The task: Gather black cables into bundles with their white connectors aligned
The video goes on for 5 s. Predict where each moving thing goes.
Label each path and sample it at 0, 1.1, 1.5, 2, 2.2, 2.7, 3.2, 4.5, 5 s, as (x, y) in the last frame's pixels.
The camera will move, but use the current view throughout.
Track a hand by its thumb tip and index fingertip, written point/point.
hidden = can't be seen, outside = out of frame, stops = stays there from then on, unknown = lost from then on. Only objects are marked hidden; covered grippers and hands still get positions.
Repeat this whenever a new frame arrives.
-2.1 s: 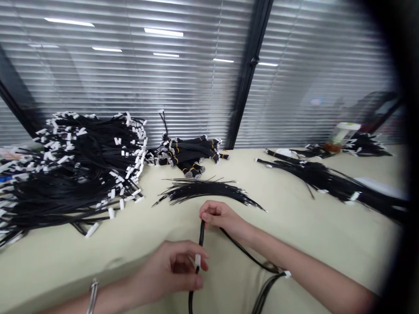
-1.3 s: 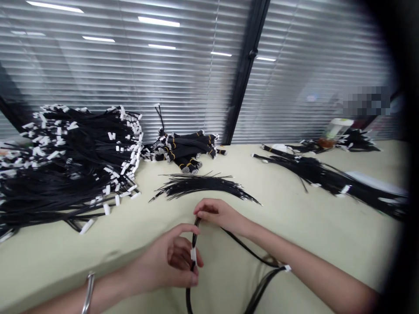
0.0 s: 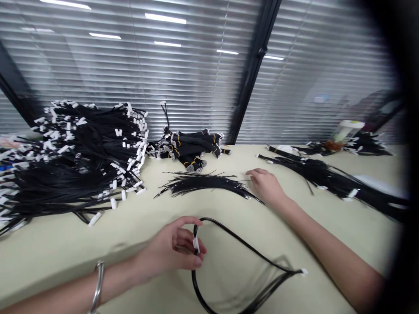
thin black wire: hidden (243, 220) (238, 218) (237, 219) (237, 219) (235, 222) (232, 221) (214, 205) (216, 206)
thin black wire: hidden hidden hidden hidden hidden hidden hidden (216, 181) (232, 220)
left hand: (203, 265)/(203, 226) (204, 267)/(201, 226) (204, 267)/(202, 229) (203, 267)/(202, 230) (203, 266)/(202, 231) (202, 268)/(202, 231) (200, 265)/(201, 230) (202, 255)/(199, 226) (201, 255)/(199, 225)
right hand: (253, 179)/(245, 176) (203, 245)/(200, 248) (206, 243)/(201, 244) (211, 244)/(203, 244) (210, 246)/(203, 244) (207, 247)/(200, 244) (203, 246)/(200, 247) (201, 179)/(194, 179) (202, 237)/(196, 239)

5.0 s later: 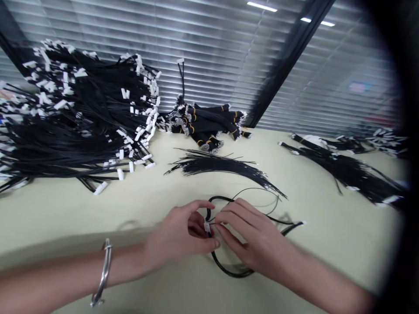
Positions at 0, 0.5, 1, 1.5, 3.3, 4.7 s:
thin black wire: hidden hidden hidden hidden (257, 201) (264, 225)
right hand: (222, 226)/(216, 227) (227, 228)/(217, 230) (231, 227)/(217, 227) (226, 226)/(218, 225) (233, 242)/(206, 232) (229, 236)/(216, 228)

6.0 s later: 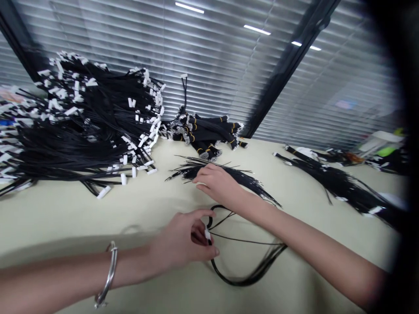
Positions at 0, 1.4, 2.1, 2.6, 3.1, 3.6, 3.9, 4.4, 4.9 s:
thin black wire: hidden (268, 213) (269, 236) (271, 237) (261, 241) hidden hidden hidden hidden
thin black wire: hidden hidden hidden hidden hidden hidden (233, 180) (256, 215) (263, 223)
right hand: (199, 184)/(197, 185) (228, 240)/(208, 241) (233, 243)/(217, 233) (229, 247)/(216, 234) (223, 253)/(210, 241) (203, 182)/(203, 183) (197, 181)/(198, 182) (241, 229)/(222, 224) (228, 238)/(215, 238)

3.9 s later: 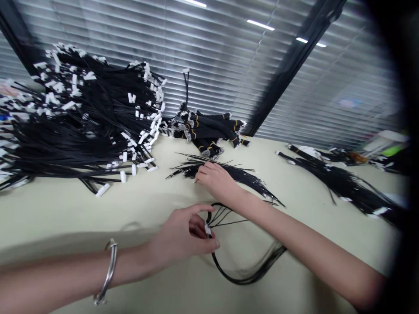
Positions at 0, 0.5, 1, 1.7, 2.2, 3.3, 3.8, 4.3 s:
thin black wire: (236, 179) (265, 218) (268, 225) (268, 224) (261, 226) hidden hidden hidden
thin black wire: hidden hidden hidden hidden hidden (237, 173) (237, 173) (251, 236)
right hand: (199, 179)/(199, 181) (248, 233)/(228, 227) (231, 239)/(217, 239) (233, 239)/(217, 236) (225, 240)/(213, 240) (198, 169)/(197, 171) (198, 168)/(197, 171) (233, 241)/(216, 240)

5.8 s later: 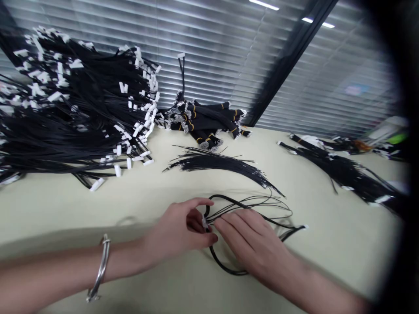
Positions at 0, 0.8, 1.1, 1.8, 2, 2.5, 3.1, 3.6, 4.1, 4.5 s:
thin black wire: (270, 218) (268, 224) (269, 226) (272, 217) (272, 216) (270, 215) (279, 214) (285, 215) (235, 211) (238, 209)
right hand: (231, 232)/(217, 226) (228, 234)/(213, 229) (228, 234)/(214, 232) (220, 227)/(213, 228) (220, 228)/(214, 228) (220, 227)/(214, 226) (220, 221)/(218, 218) (225, 224)/(222, 221) (232, 173)/(225, 174) (201, 159)/(196, 159)

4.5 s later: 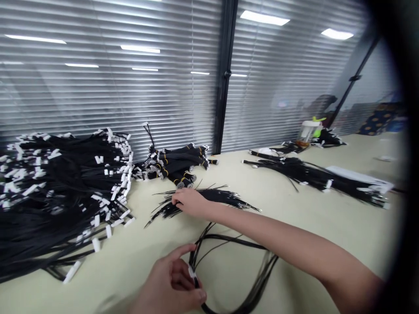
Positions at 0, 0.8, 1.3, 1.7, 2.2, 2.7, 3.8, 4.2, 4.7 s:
thin black wire: hidden (218, 197) (217, 195) (237, 234) (242, 232) (233, 226) (228, 225) (226, 225) (233, 232)
left hand: (205, 294)/(194, 248) (205, 292)/(194, 247) (207, 291)/(196, 247) (205, 288)/(199, 256) (207, 287)/(195, 246) stops
right hand: (179, 203)/(176, 204) (186, 195)/(183, 198) (185, 191)/(179, 194) (209, 256)/(186, 257) (207, 259)/(203, 263) (208, 263)/(203, 266) (210, 262)/(200, 264) (209, 264)/(199, 265) (212, 266)/(203, 267)

